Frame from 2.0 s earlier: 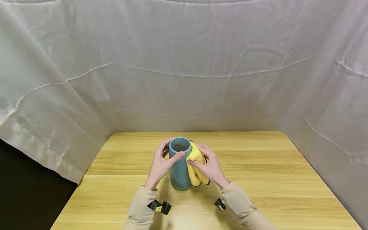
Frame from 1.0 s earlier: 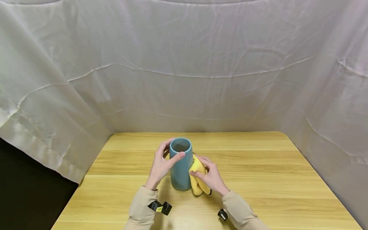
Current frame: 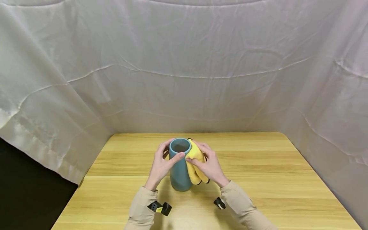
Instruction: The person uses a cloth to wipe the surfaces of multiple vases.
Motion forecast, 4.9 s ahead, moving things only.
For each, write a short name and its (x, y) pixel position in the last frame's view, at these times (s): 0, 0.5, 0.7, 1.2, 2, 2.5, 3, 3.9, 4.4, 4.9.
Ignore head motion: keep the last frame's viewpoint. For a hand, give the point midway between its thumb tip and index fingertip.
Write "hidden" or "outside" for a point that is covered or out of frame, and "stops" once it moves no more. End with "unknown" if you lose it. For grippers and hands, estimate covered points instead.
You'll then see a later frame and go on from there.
yellow cloth with dark trim: (196, 162) (197, 170) (198, 174) (198, 174) (195, 162) (196, 164) (198, 175) (197, 170) (196, 161) (196, 166)
right hand: (190, 149) (191, 157) (192, 162) (192, 163) (190, 150) (190, 152) (192, 163) (191, 158) (190, 149) (191, 154)

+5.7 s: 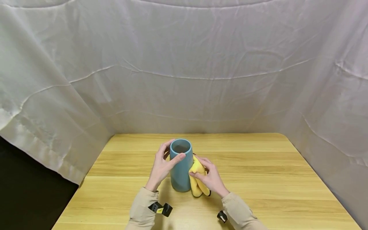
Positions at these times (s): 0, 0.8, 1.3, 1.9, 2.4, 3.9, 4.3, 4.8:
yellow cloth with dark trim: (198, 175) (196, 161) (197, 167) (198, 175) (197, 172) (198, 175) (198, 175) (196, 162)
right hand: (192, 163) (190, 149) (191, 155) (192, 164) (192, 160) (192, 164) (192, 163) (190, 150)

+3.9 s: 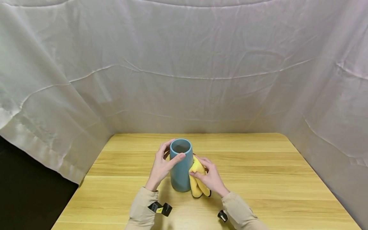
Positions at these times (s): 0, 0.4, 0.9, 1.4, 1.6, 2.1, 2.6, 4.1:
yellow cloth with dark trim: (198, 175) (198, 175) (196, 162) (196, 161) (197, 165) (198, 176) stops
right hand: (192, 164) (192, 163) (190, 150) (190, 150) (191, 153) (192, 164) stops

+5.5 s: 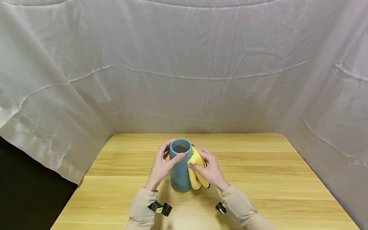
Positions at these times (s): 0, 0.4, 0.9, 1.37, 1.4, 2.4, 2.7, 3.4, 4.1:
yellow cloth with dark trim: (197, 167) (198, 176) (198, 176) (196, 162) (196, 162) (198, 176) (198, 176) (196, 162) (197, 168)
right hand: (191, 155) (192, 165) (192, 164) (190, 150) (190, 150) (192, 163) (192, 164) (190, 150) (191, 156)

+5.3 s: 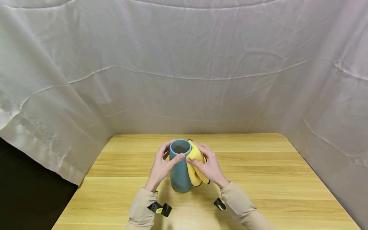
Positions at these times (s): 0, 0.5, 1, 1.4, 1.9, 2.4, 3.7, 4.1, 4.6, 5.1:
yellow cloth with dark trim: (196, 163) (197, 164) (198, 176) (198, 176) (196, 164) (196, 162) (198, 176) stops
right hand: (190, 151) (190, 152) (192, 164) (192, 164) (191, 152) (190, 149) (192, 164) stops

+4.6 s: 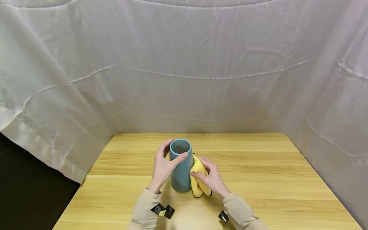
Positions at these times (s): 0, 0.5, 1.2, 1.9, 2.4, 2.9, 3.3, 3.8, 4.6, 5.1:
yellow cloth with dark trim: (199, 175) (199, 175) (200, 175) (197, 163) (198, 162) (198, 170) (199, 175) (199, 172) (197, 161) (198, 169)
right hand: (194, 163) (194, 163) (194, 163) (192, 151) (191, 150) (192, 159) (193, 164) (193, 160) (191, 150) (192, 158)

